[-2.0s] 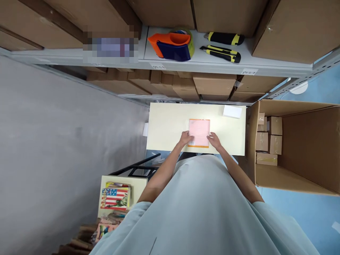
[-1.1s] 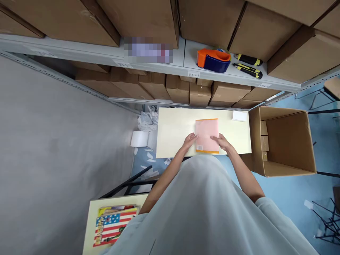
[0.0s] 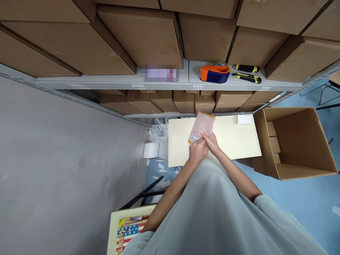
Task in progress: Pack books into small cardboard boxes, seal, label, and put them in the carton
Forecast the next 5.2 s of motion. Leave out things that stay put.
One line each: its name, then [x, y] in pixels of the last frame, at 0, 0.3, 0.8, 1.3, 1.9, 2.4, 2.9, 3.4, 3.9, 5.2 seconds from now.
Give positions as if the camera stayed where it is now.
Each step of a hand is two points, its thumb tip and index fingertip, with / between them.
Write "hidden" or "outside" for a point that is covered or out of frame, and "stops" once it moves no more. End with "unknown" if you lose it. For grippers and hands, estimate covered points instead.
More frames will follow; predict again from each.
pink book with orange edges: [202, 127] [209, 132] [207, 137] [203, 135] [195, 141] [182, 136] [181, 132] stops
left hand: [210, 145]/[209, 138] [202, 136]/[198, 128] [201, 137]/[200, 135] [199, 135]/[197, 132] [189, 140]/[189, 138] [171, 134]/[171, 136] [171, 131]/[169, 130] [166, 136]/[165, 135] [159, 178]/[159, 178] unknown
right hand: [201, 132]/[201, 131] [214, 130]/[211, 131] [217, 129]/[214, 132] [222, 124]/[222, 124] [202, 135]/[206, 133] [188, 130]/[192, 130] [187, 128]/[189, 128] [192, 128]/[194, 128] [185, 150]/[185, 147] unknown

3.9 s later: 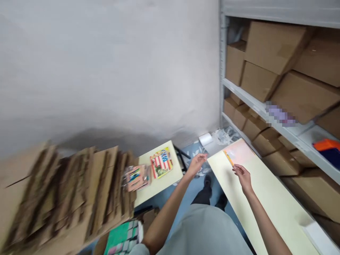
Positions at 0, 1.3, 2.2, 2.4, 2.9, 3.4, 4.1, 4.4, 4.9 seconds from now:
small cardboard box with white label: [19, 188] outside hidden outside [132, 194] [273, 215] [293, 216] [303, 226] [339, 251]
left hand: [208, 158]/[205, 158] outside outside outside [129, 206]/[148, 192] [235, 190]/[235, 183] [251, 180]/[250, 178] [258, 187]/[260, 185] [279, 186]/[274, 185]
right hand: [233, 166]/[234, 165] outside outside outside/[37, 229] [243, 211]/[256, 200] [305, 237]/[308, 236] outside outside outside

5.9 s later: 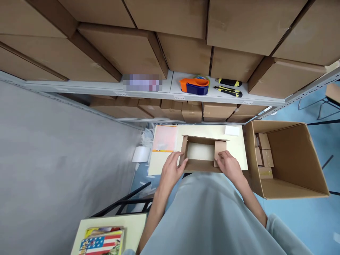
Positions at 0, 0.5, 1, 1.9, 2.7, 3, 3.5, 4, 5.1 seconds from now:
orange and blue tape dispenser: [195, 86] [195, 86] [195, 86] [195, 86] [195, 86] [195, 86] [195, 86] [192, 85] [208, 141]
left hand: [186, 158]/[185, 155] [192, 167]/[189, 152] [190, 149]/[183, 135] [187, 149]/[183, 144] [185, 149]/[184, 145] [186, 148]/[185, 142] [187, 110]/[187, 104] [189, 96]/[190, 89] [203, 154]/[202, 149]
right hand: [217, 158]/[218, 158] [218, 170]/[220, 158] [224, 154]/[229, 140] [222, 149]/[223, 148] [222, 149]/[221, 149] [219, 146]/[220, 148] [202, 110]/[204, 105] [193, 91]/[194, 83] [202, 151]/[203, 145]

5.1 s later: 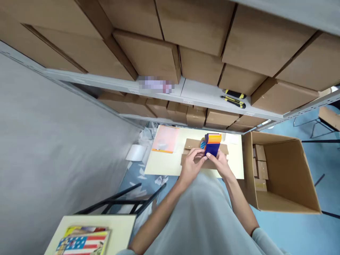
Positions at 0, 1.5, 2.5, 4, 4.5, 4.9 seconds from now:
orange and blue tape dispenser: [212, 145] [209, 165] [214, 175] [203, 153] stops
left hand: [207, 156]/[206, 152] [195, 163]/[198, 161] [187, 161]/[188, 164] [179, 149]/[178, 153] [180, 150]/[178, 152] [184, 152]/[182, 148]
right hand: [207, 153]/[207, 148] [208, 180]/[213, 172] [213, 186]/[220, 179] [198, 158]/[207, 158] [195, 159]/[204, 158] [196, 160]/[206, 158]

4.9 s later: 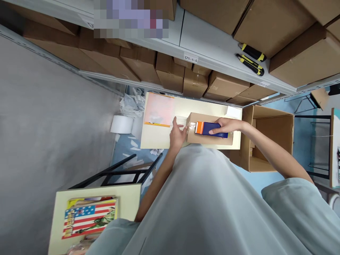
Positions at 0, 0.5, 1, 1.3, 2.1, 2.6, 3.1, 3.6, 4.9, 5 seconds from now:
small cardboard box with white label: [209, 129] [211, 129] [212, 130] [214, 130] [214, 127] [213, 128] [214, 130] [217, 130] [213, 133] [213, 133]
orange and blue tape dispenser: [211, 129] [212, 129] [215, 130] [230, 131] [255, 133] [249, 134] [246, 137] [246, 136] [211, 45] [209, 46]
left hand: [186, 126]/[182, 121] [207, 143]/[190, 118] [208, 141]/[196, 117] [208, 142]/[196, 117] [207, 139]/[193, 115] [204, 140]/[192, 116] [207, 140]/[195, 117] [213, 142]/[203, 120] [213, 79]/[215, 64] [214, 83]/[216, 67]
right hand: [209, 137]/[216, 134] [209, 137]/[217, 135] [211, 138]/[220, 137] [230, 139]/[234, 140] [258, 138]/[259, 139] [254, 139]/[253, 139] [246, 142]/[251, 143] [246, 140]/[250, 139] [219, 54]/[218, 48] [220, 54]/[220, 44]

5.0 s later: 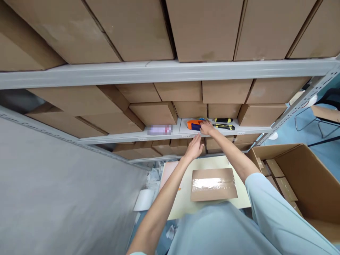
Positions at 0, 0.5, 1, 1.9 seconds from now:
left hand: [202, 144]/[202, 135] [221, 182]/[216, 167] [233, 187]/[233, 173] [208, 181]/[193, 173]
right hand: [201, 128]/[201, 123] [243, 165]/[240, 156] [234, 179]/[235, 169] [221, 179]/[234, 165]

